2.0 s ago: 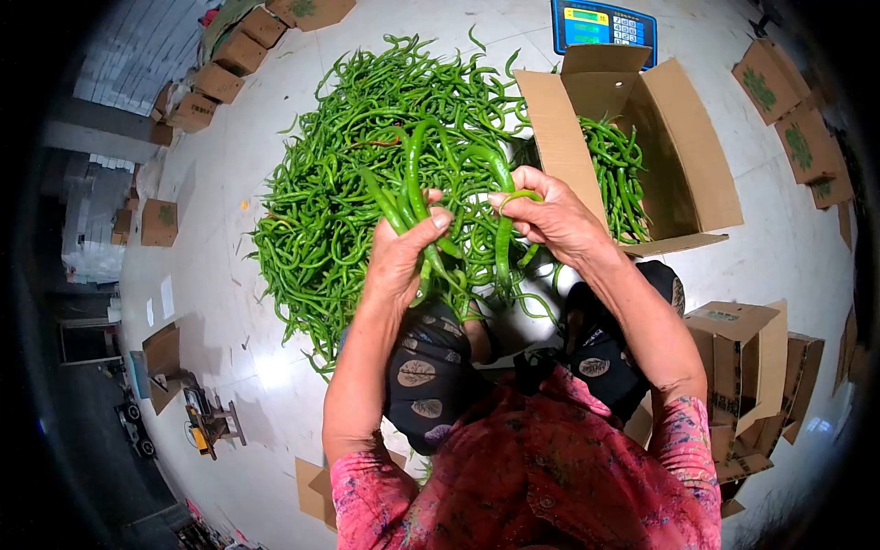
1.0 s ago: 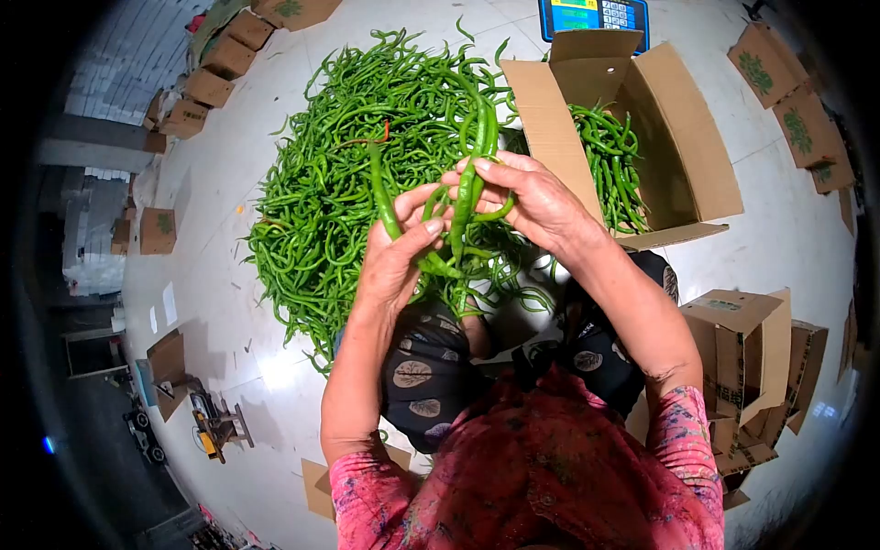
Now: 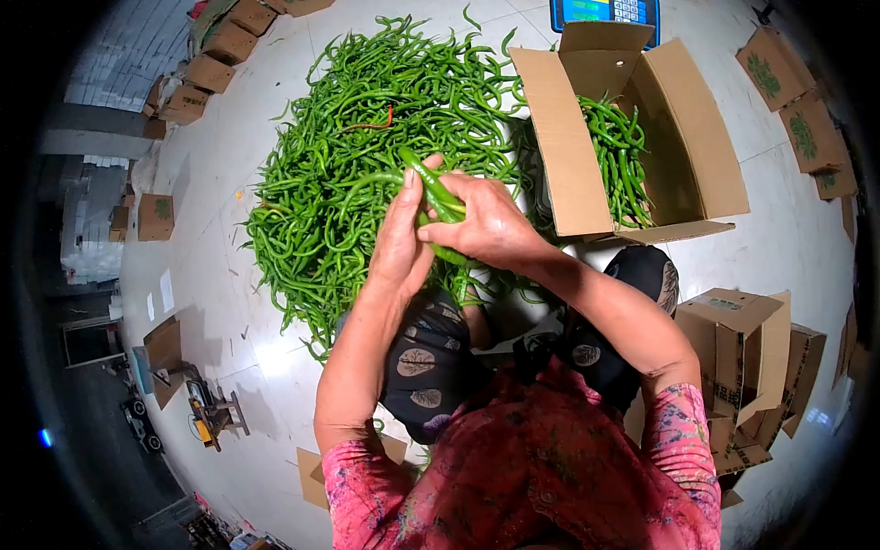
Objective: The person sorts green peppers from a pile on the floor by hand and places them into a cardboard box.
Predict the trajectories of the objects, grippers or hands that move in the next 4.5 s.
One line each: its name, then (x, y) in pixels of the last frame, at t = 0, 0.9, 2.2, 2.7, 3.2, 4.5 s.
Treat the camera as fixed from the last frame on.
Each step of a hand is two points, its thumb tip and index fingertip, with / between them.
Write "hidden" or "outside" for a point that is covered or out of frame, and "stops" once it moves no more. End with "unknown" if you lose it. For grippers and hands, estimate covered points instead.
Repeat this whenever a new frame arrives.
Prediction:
bunch of green peppers: (437, 203) (437, 184) (490, 165) (497, 156) (527, 158) hidden
curved green pepper: hidden hidden (416, 234) (416, 276) (440, 267) hidden
left hand: (408, 171)/(443, 159) (398, 172)/(404, 150) (370, 180)/(376, 176) (432, 198)/(431, 191) (435, 168)/(458, 173) (421, 390)/(420, 388)
right hand: (427, 226)/(433, 202) (440, 229)/(419, 189) (507, 178)/(475, 174) (514, 162)/(484, 156) (510, 147)/(502, 140) (524, 208)/(527, 195)

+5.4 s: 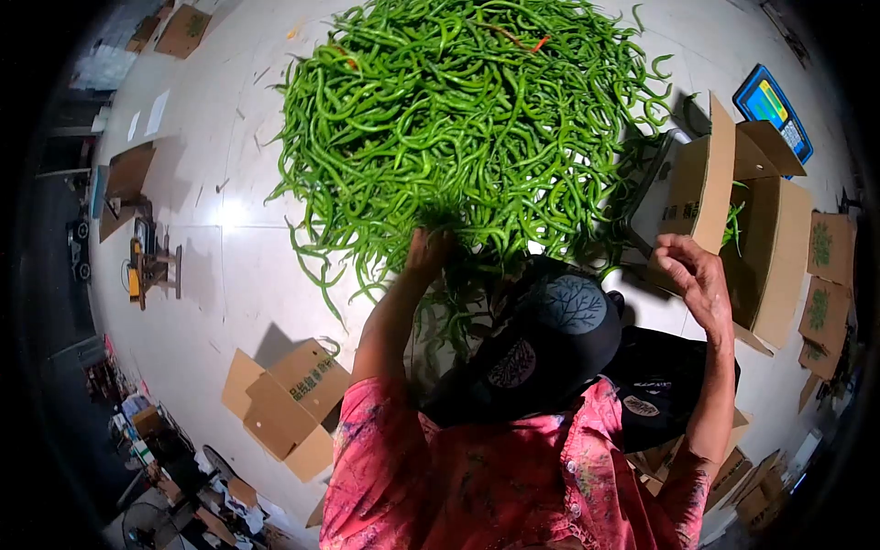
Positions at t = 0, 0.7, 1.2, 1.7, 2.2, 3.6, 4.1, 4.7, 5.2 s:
bunch of green peppers: (440, 220) (431, 226) (461, 134) (513, 75) (618, 131) (590, 111) (598, 125) (635, 151) (679, 204)
small bunch of green peppers: hidden hidden hidden hidden hidden (746, 229) (796, 253) (770, 220) hidden
left hand: (442, 248)/(449, 229) (405, 238)/(409, 206) (435, 136)/(424, 95) (519, 68)/(522, 52) (632, 107)/(639, 104) (601, 89)/(606, 85) (608, 95)/(608, 94) (645, 128)/(640, 119) (691, 211)/(686, 209)
right hand: (666, 262)/(664, 245) (663, 269)/(658, 249) (667, 280)/(666, 256) (696, 265)/(686, 238) (702, 223)/(678, 205) (761, 177)/(738, 162) (824, 221)/(808, 185) (786, 225)/(780, 217) (734, 227)/(751, 181)

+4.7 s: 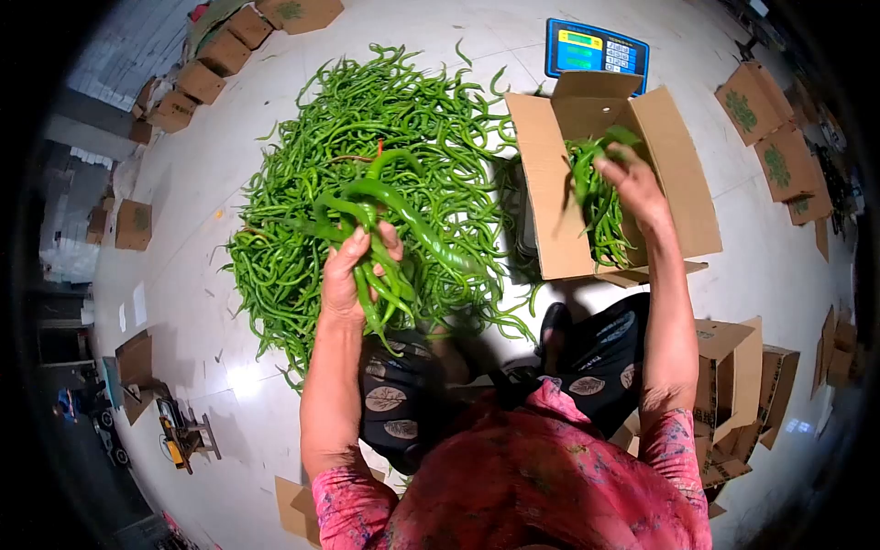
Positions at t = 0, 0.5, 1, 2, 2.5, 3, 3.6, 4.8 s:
bunch of green peppers: (374, 241) (408, 255) (425, 246) (482, 231) (493, 231) (514, 219) (535, 228) (634, 173)
left hand: (361, 228)/(376, 213) (406, 258)/(436, 246) (419, 237)/(426, 225) (463, 257)/(453, 212) (445, 250)/(440, 236) (419, 237)/(431, 233) (322, 363)/(327, 354) (636, 135)/(619, 105)
right hand: (606, 154)/(611, 147) (476, 230)/(463, 187) (484, 221)/(477, 235) (477, 197)/(454, 203) (498, 183)/(486, 192) (531, 169)/(521, 183) (568, 214)/(560, 233) (738, 162)/(719, 159)

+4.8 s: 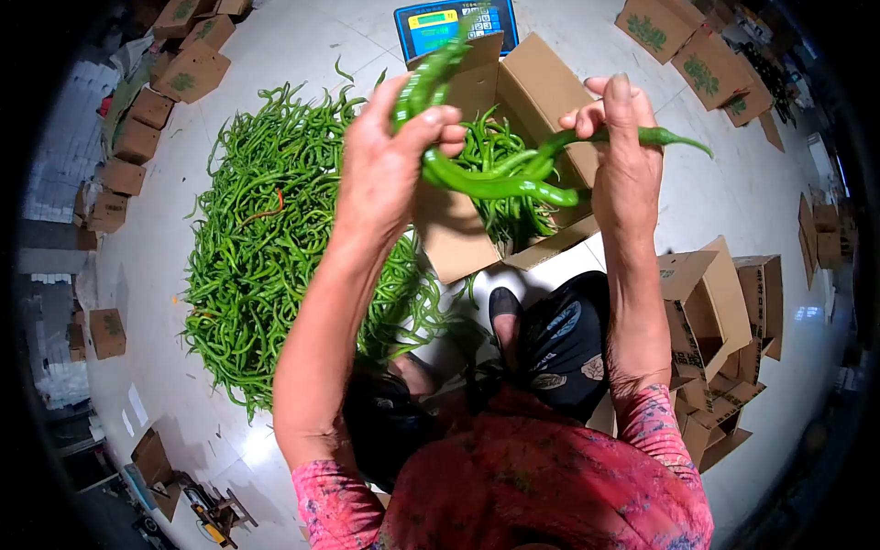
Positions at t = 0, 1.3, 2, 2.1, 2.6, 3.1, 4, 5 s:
bunch of green peppers: hidden hidden (387, 293) (387, 293) (297, 294) (265, 343) (264, 348) (271, 332)
left hand: (444, 115)/(429, 85) (393, 314)/(387, 281) (386, 305)/(389, 281) (387, 307)/(389, 281) (293, 292)/(292, 261) (247, 338)/(254, 305) (240, 341)/(265, 278) (242, 302)/(251, 290)
right hand: (596, 86)/(581, 91) (462, 292)/(445, 258) (450, 294)/(427, 259) (449, 294)/(428, 260) (425, 300)/(412, 271) (328, 313)/(318, 273) (302, 292)/(297, 280) (374, 224)/(380, 200)

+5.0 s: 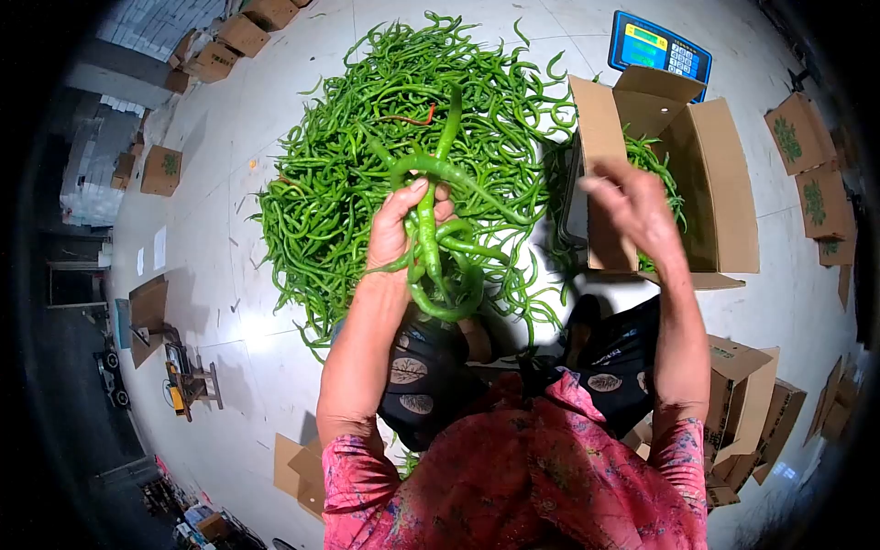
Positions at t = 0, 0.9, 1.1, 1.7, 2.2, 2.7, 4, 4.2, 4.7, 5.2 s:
bunch of green peppers: (433, 227) (441, 200) (432, 200) (480, 192) (514, 202) (503, 209) (542, 188) (563, 189) (576, 189) (723, 175)
left hand: (418, 180)/(432, 173) (410, 176)/(412, 165) (417, 182)/(410, 169) (488, 202)/(467, 172) (493, 201)/(486, 165) (449, 178)/(470, 167) (506, 213)/(500, 195) (471, 183)/(471, 170) (549, 212)/(545, 191) (604, 205)/(589, 163)
right hand: (593, 182)/(596, 165) (520, 189)/(505, 193) (559, 167)/(549, 174) (515, 193)/(508, 185) (525, 177)/(513, 173) (490, 221)/(499, 188) (536, 210)/(531, 175) (574, 207)/(559, 166) (557, 234)/(551, 200) (678, 203)/(681, 175)

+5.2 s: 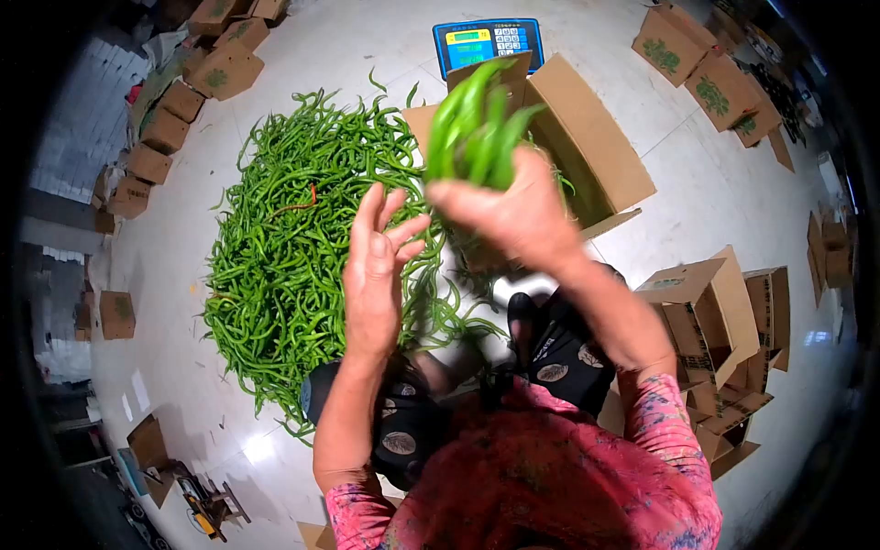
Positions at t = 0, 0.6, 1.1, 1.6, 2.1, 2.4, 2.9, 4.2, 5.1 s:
bunch of green peppers: hidden hidden hidden hidden (348, 283) (373, 272) (420, 242) (292, 289) (283, 261)
left hand: (380, 229)/(384, 195) (391, 303)/(387, 295) (412, 314)/(411, 302) (361, 284)/(337, 275) (352, 281)/(339, 279) (371, 267)/(371, 257) (422, 242)/(432, 218) (256, 288)/(275, 266) (254, 256)/(268, 237)
right hand: (437, 191)/(438, 164) (489, 255)/(488, 226) (496, 323)/(482, 303) (497, 330)/(475, 308) (497, 329)/(480, 303) (491, 337)/(477, 312) (498, 333)/(478, 301) (410, 274)/(399, 260) (349, 316)/(346, 318)

